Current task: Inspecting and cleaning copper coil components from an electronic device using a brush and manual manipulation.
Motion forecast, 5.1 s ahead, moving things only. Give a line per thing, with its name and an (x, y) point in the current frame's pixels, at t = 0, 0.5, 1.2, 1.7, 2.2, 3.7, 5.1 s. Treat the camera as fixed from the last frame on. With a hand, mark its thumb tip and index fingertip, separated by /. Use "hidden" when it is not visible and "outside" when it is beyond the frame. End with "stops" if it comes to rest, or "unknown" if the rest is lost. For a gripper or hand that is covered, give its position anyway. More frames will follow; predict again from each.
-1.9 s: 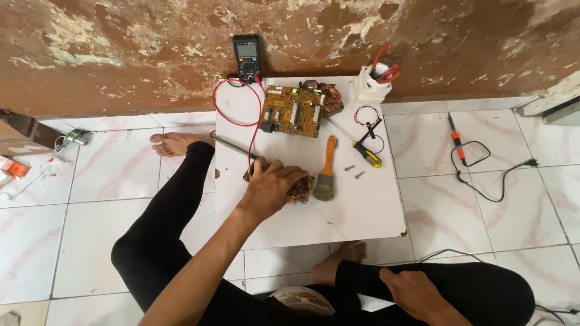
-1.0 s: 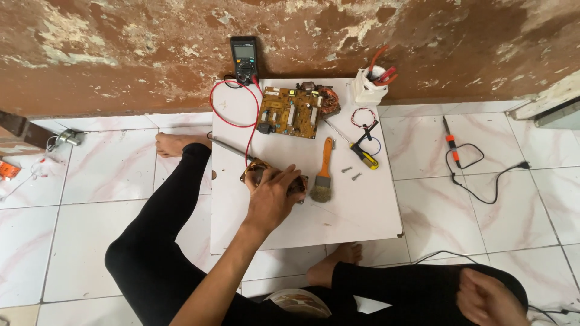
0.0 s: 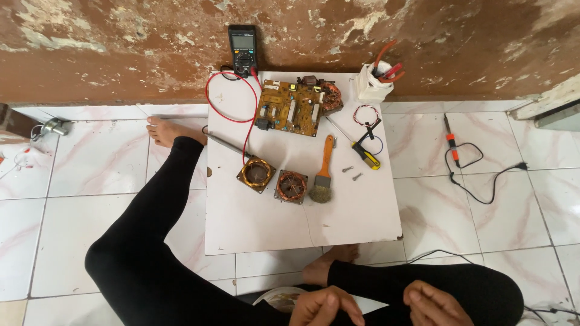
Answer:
thin loose copper wire strand: (310, 234) (351, 287) (342, 266) (349, 225) (335, 217) (341, 227) (334, 231)
left hand: (202, 128)/(152, 121) (349, 307)/(354, 309) (348, 281)/(348, 293) (316, 167)/(322, 179) (296, 187)/(302, 173) (296, 198)/(294, 187) (288, 186)/(288, 180)
right hand: (414, 294)/(405, 301) (383, 283)/(375, 267) (339, 261)/(341, 264) (321, 176)/(322, 160) (322, 183)/(319, 184) (316, 205)/(315, 204) (316, 198)/(317, 204)

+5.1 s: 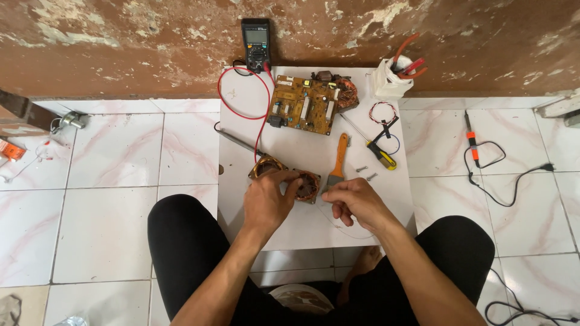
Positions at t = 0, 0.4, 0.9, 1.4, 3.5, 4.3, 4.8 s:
thin loose copper wire strand: (343, 230) (340, 230) (338, 228) (339, 229) (378, 189) (375, 220) (389, 184)
left hand: (297, 184)/(297, 177) (296, 184)/(297, 178) (299, 189)/(300, 182) (304, 190)/(306, 183) (295, 204)/(310, 179) (295, 204)/(301, 189) (299, 204)/(302, 193)
right hand: (326, 196)/(327, 202) (326, 190)/(328, 196) (324, 203)/(324, 203) (322, 204)/(324, 205) (551, 219)/(558, 196) (412, 145)/(406, 140) (319, 193)/(316, 190)

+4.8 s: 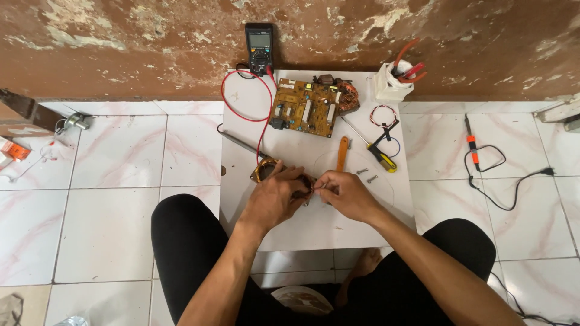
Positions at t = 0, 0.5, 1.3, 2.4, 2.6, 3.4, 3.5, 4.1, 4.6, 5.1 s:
square stator with reddish copper windings: (302, 187) (301, 186) (303, 183) (309, 181) (307, 181) (307, 179) (307, 178) (305, 168) stops
thin loose copper wire strand: (390, 186) (391, 188) (388, 201) (385, 187) (385, 193) (406, 192) (400, 199) (381, 228) (379, 227) (353, 222)
left hand: (301, 205)/(304, 194) (303, 204)/(307, 194) (309, 198)/(310, 192) (316, 200)/(321, 191) (316, 197)/(320, 190) (314, 195)/(322, 180) (314, 193)/(322, 180) (360, 252)/(375, 200) (372, 258)/(366, 261) (346, 206)/(345, 195)
right hand: (321, 194)/(317, 191) (328, 193)/(323, 194) (330, 194)/(327, 198) (345, 181)/(339, 195) (387, 162)/(361, 190) (434, 176)/(429, 182) (422, 185)/(409, 192) (371, 202)/(385, 222) (381, 162)/(386, 192) (337, 204)/(351, 214)

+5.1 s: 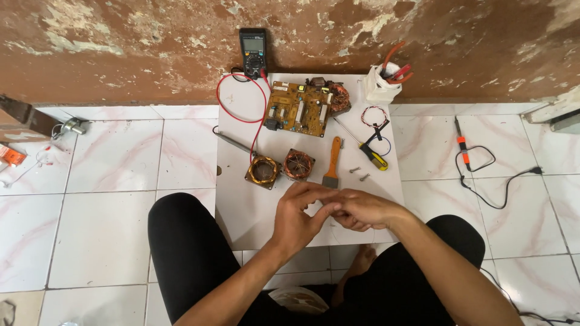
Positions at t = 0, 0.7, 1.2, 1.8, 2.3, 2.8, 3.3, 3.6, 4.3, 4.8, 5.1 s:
thin loose copper wire strand: (344, 217) (331, 215) (332, 215) (348, 209) (352, 205) (355, 193) (342, 207) (375, 183) (345, 207) (363, 198) (347, 213)
left hand: (337, 201)/(335, 191) (319, 201)/(319, 200) (313, 192)/(314, 190) (328, 202)/(357, 200) (347, 212)/(343, 174) (361, 239)/(353, 239) (321, 193)/(368, 193) (362, 255)/(367, 263) (340, 204)/(361, 212) (355, 270)/(365, 292) (362, 285)/(359, 305)
right hand: (329, 202)/(343, 211) (327, 215)/(325, 218) (330, 202)/(326, 201) (351, 192)/(346, 198) (363, 197)/(358, 203) (373, 168)/(365, 170) (354, 206)/(350, 211) (401, 154)/(395, 153) (361, 209)/(362, 210) (374, 151)/(374, 155) (326, 177)/(327, 182)

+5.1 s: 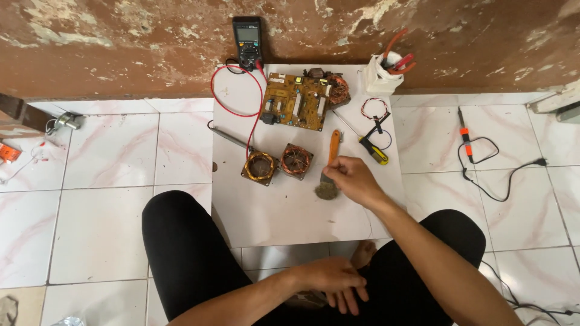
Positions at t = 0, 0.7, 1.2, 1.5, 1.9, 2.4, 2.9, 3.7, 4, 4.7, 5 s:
thin loose copper wire strand: (349, 208) (332, 212) stops
left hand: (363, 282)/(360, 302) (293, 183)/(292, 171) (294, 185)/(290, 173) stops

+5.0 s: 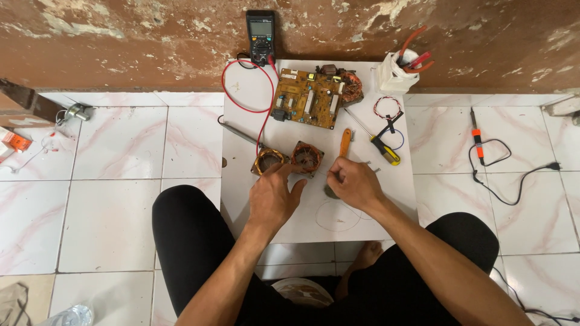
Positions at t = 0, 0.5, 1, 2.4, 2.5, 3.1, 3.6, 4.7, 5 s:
right hand: (330, 174)/(333, 177) (330, 167)/(328, 166) stops

